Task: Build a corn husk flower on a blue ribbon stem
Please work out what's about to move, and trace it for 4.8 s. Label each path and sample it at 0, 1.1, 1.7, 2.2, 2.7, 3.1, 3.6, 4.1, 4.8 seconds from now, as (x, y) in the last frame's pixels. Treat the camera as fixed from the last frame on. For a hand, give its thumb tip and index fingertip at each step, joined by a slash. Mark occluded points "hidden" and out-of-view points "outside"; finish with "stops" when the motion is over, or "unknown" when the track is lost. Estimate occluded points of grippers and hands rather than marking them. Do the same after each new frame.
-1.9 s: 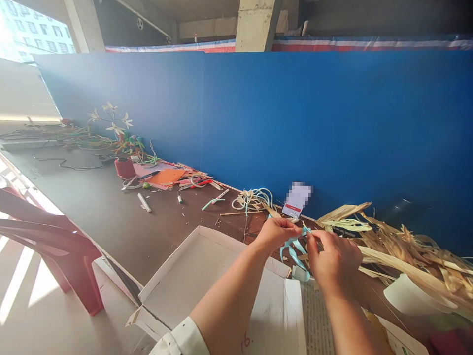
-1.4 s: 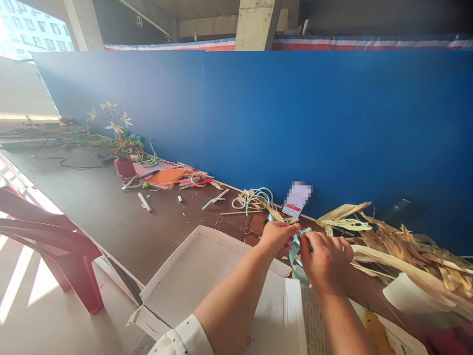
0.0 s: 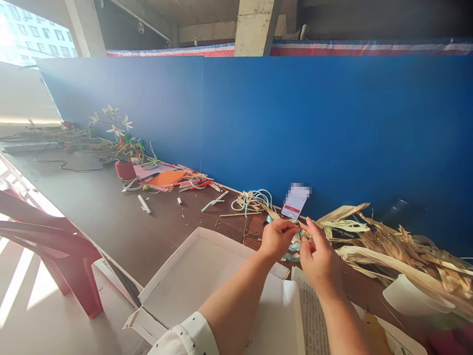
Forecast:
corn husk flower on blue-wrapped stem: (303, 235) (305, 232) (304, 230) (317, 232) (323, 234) (328, 235) (330, 238) (332, 236) (330, 233)
right hand: (304, 237)/(307, 218) (309, 235)/(306, 227) (306, 234)/(305, 226) (305, 235)/(303, 226) (305, 235)/(303, 227) (302, 237)/(300, 228) (305, 238)/(302, 228) (304, 239)/(300, 228) (297, 232)/(292, 230)

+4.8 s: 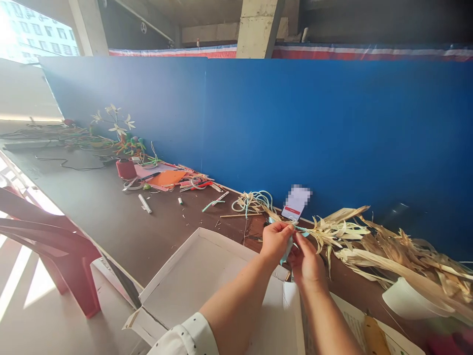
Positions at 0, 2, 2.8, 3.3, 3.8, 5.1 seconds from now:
corn husk flower on blue-wrapped stem: (331, 236) (342, 249) (341, 250) (337, 254) (334, 257) (323, 266)
light blue ribbon strip: (288, 251) (294, 270) (295, 265) (295, 264) (297, 256) (292, 255)
left hand: (296, 224)/(294, 230) (304, 239)/(304, 242) (303, 236)/(300, 241) (300, 236)/(300, 239) (302, 236)/(300, 240) (301, 230)/(294, 235)
right hand: (297, 234)/(293, 232) (305, 240)/(303, 232) (308, 235)/(305, 230) unknown

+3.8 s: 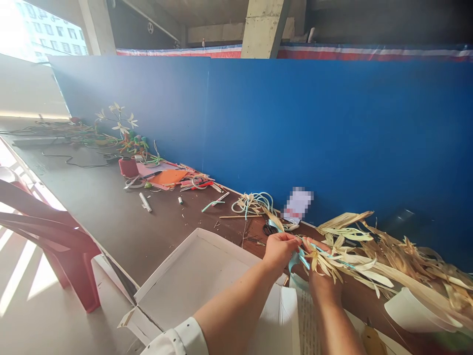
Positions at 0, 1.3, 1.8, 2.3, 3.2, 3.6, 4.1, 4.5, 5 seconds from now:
corn husk flower on blue-wrapped stem: (334, 263) (322, 271) (324, 272) (317, 284) (307, 273) (307, 266) (309, 263) (308, 255) (315, 240)

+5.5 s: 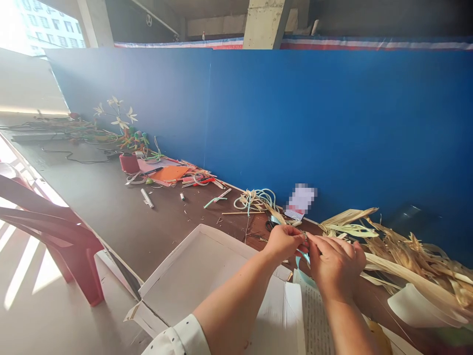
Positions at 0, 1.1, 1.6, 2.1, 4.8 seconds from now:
corn husk flower on blue-wrapped stem: (327, 237) (324, 231) (338, 238) (353, 248) (348, 252)
light blue ribbon strip: (300, 264) (296, 253) (298, 260) (303, 259) (305, 261)
left hand: (306, 236)/(306, 240) (298, 226)/(296, 231) (310, 235)/(307, 239) (317, 237)/(309, 239) (309, 231)/(302, 237)
right hand: (313, 239)/(309, 235) (306, 232)/(298, 236) (314, 233)/(312, 237) (318, 233)/(321, 239) unknown

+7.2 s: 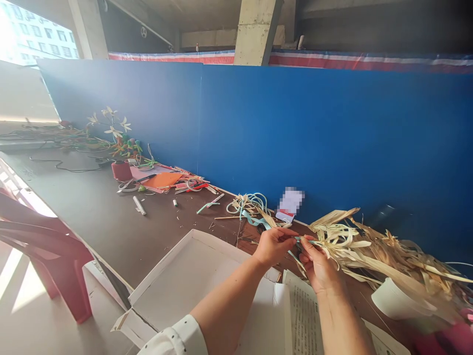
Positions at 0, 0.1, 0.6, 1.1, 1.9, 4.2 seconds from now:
corn husk flower on blue-wrapped stem: (337, 247) (337, 247) (335, 247) (338, 251) (335, 250) (332, 255)

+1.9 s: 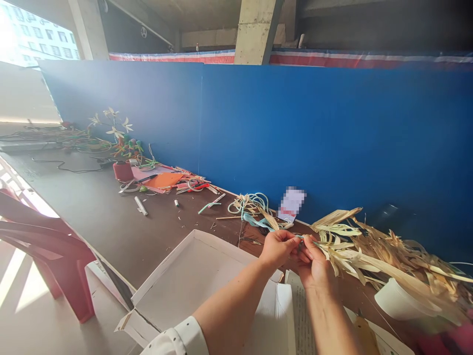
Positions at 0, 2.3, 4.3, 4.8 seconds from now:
left hand: (305, 237)/(297, 243) (299, 237)/(294, 240) (294, 234)/(288, 236) (300, 236)/(295, 240)
right hand: (304, 237)/(310, 240) (303, 239)/(306, 236) (298, 236)/(298, 234) (301, 234)/(302, 244)

